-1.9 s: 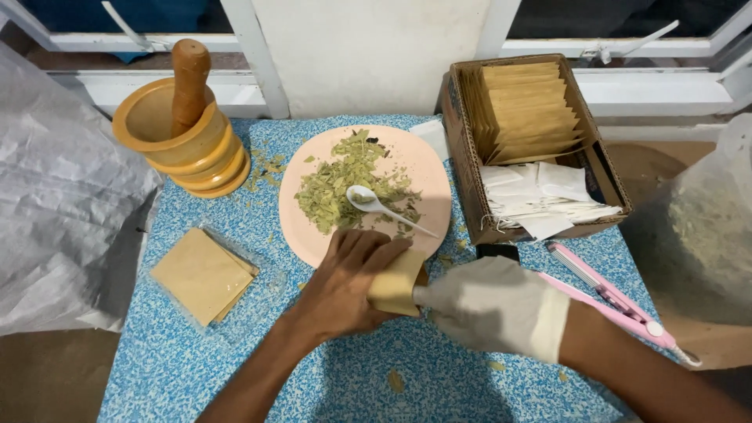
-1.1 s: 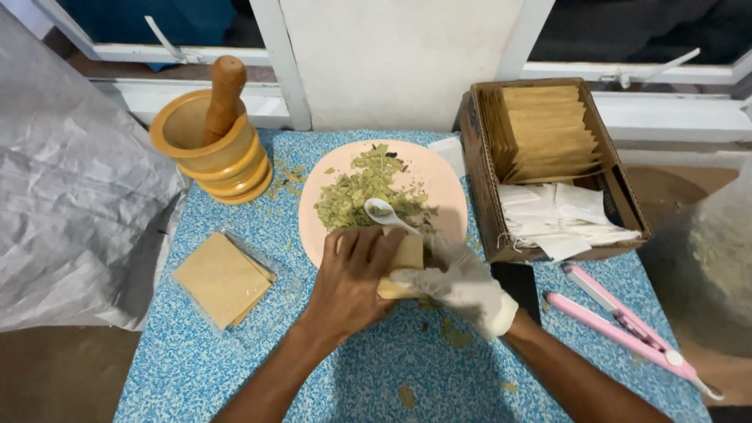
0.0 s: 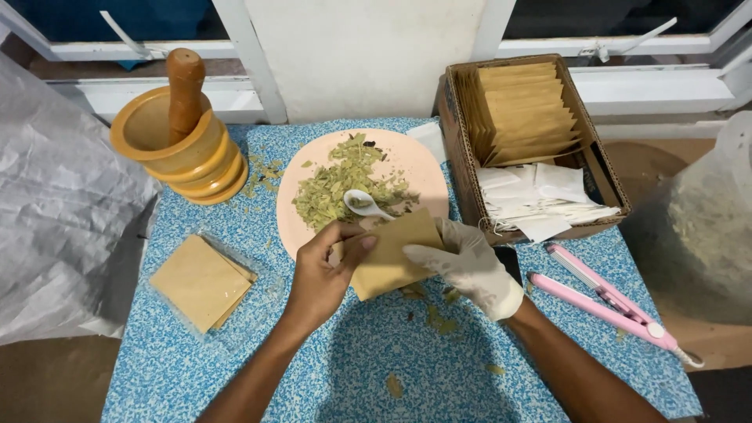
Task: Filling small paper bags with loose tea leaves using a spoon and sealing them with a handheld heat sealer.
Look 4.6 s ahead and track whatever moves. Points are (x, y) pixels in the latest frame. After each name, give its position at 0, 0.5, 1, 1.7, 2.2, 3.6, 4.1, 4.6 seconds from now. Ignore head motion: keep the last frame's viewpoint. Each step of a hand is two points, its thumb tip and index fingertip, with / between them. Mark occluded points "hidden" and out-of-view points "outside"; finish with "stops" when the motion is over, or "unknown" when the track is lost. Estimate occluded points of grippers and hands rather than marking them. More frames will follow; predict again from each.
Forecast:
brown paper pouch: (391, 254) (392, 253) (392, 245) (393, 253) (389, 259) (394, 274) (400, 268) (411, 249)
left hand: (373, 242)/(372, 239) (377, 250)/(368, 232) (375, 247)/(357, 220) (381, 279)/(376, 235) (382, 252)/(381, 238) (372, 238)/(363, 265) (393, 251)/(395, 255) (386, 243)/(389, 246)
right hand: (389, 255)/(395, 225) (417, 246)/(403, 235) (396, 256)/(399, 236) (395, 263)/(396, 240) (380, 273)/(384, 260) (377, 270)/(392, 267) (401, 246)/(404, 239) (425, 221)/(421, 205)

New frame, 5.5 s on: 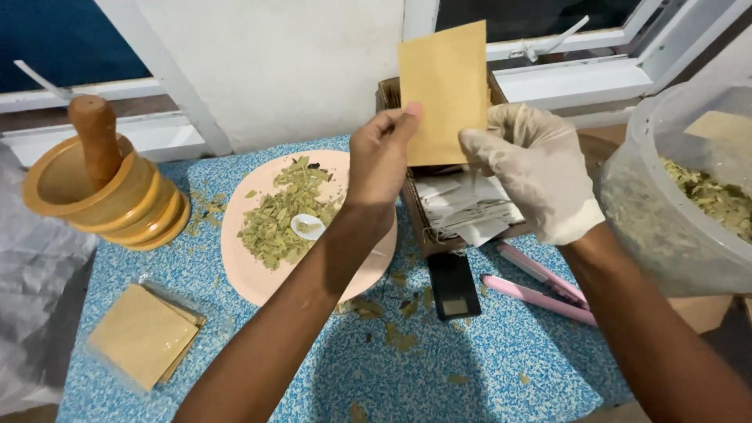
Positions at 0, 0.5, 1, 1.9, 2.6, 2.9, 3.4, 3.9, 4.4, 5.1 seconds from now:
brown paper pouch: (444, 96) (469, 89) (432, 94) (412, 103) (422, 119) hidden hidden hidden hidden hidden
left hand: (413, 107)/(421, 115) (430, 142)/(433, 119) (417, 144)/(414, 129) (411, 143)/(413, 128) (419, 110)/(416, 89) (424, 113)/(420, 98) (423, 112)/(420, 98) (425, 150)/(422, 99) (421, 154)/(417, 103) (411, 150)/(410, 99)
right hand: (465, 135)/(475, 136) (481, 117)/(487, 112) (435, 113)/(445, 103) (419, 121)/(419, 110) (427, 127)/(419, 104) (422, 132)/(424, 117) (422, 138)/(430, 125) (426, 149)/(430, 125) (459, 146)/(459, 124) (471, 171)/(473, 118)

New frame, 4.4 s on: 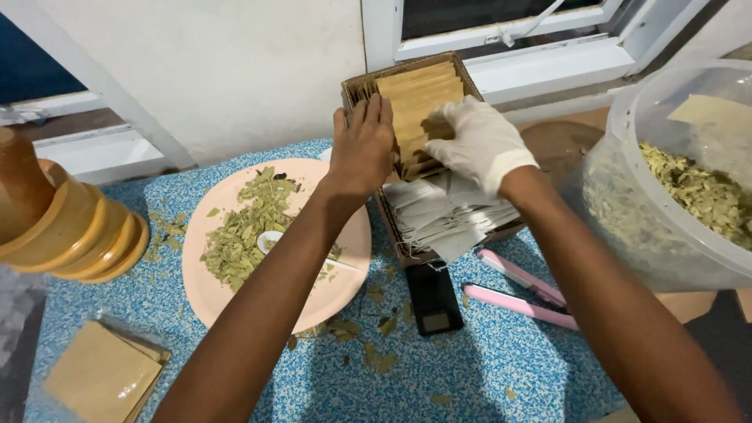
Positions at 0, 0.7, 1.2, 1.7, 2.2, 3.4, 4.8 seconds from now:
white tea bag: hidden hidden hidden (449, 190) (465, 192) (465, 164) (326, 342)
left hand: (393, 157)/(385, 102) (382, 155)/(375, 99) (412, 190)/(407, 197) (437, 194)/(432, 196) (453, 181)/(447, 191) (451, 148)/(449, 144) (310, 319)/(311, 317)
right hand: (430, 149)/(430, 124) (447, 172)/(446, 115) (453, 204)/(452, 192) (467, 198)/(465, 184) (479, 188)/(475, 183) (484, 188)/(475, 166) (302, 322)/(296, 311)

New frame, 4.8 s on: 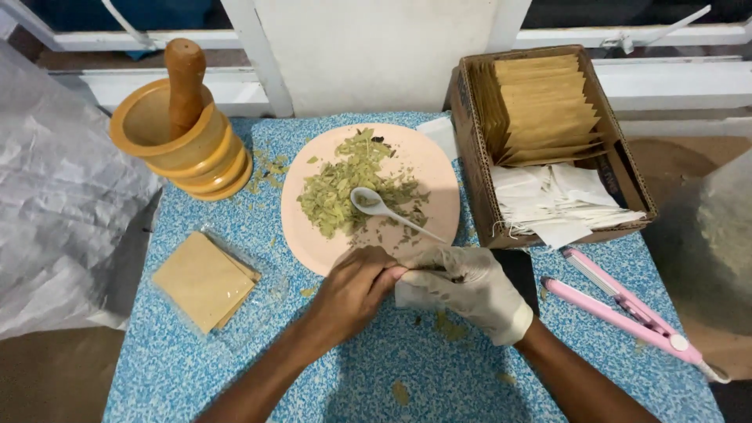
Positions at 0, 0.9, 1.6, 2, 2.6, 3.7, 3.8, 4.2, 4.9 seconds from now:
white tea bag: (416, 291) (416, 270) (421, 279) (413, 281) stops
left hand: (403, 267)/(397, 268) (393, 270)/(393, 260) (402, 284)/(402, 281) (409, 287)/(393, 234) (412, 279)/(404, 266) (408, 280)/(398, 236) (406, 278)/(400, 240) (406, 274)/(403, 259) (406, 276)/(401, 267)
right hand: (402, 267)/(395, 256) (429, 263)/(423, 246) (428, 247)/(428, 250) (408, 262)/(412, 256) (405, 261)/(412, 252) (409, 257)/(411, 256) (413, 255)/(413, 255) (411, 263)/(417, 255) (414, 263)/(420, 257)

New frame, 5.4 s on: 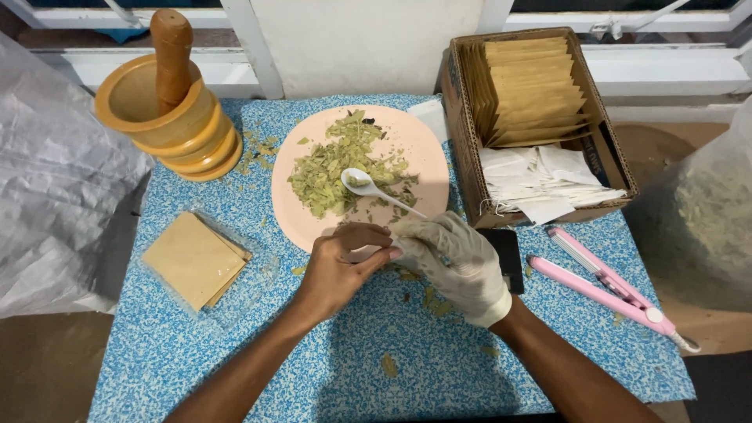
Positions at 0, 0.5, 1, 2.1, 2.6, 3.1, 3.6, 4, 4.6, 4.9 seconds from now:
white tea bag: (397, 253) (401, 247) (399, 244) (397, 240) (398, 233) (405, 250) (404, 260) stops
pink handheld heat sealer: (606, 287) (606, 287) (593, 276) (517, 264) (449, 232) (456, 243) (453, 249) stops
left hand: (396, 256)/(392, 247) (393, 250)/(391, 243) (391, 251)/(391, 236) (379, 238)/(384, 231) (384, 243)/(383, 242) (392, 255)/(396, 249) (390, 258)/(392, 257) stops
right hand: (401, 242)/(407, 238) (426, 259)/(438, 216) (554, 292)/(600, 229) (483, 288)/(491, 217) (437, 239)/(413, 194) (426, 265)/(441, 219) (423, 272)/(440, 229) (426, 268)/(442, 232) stops

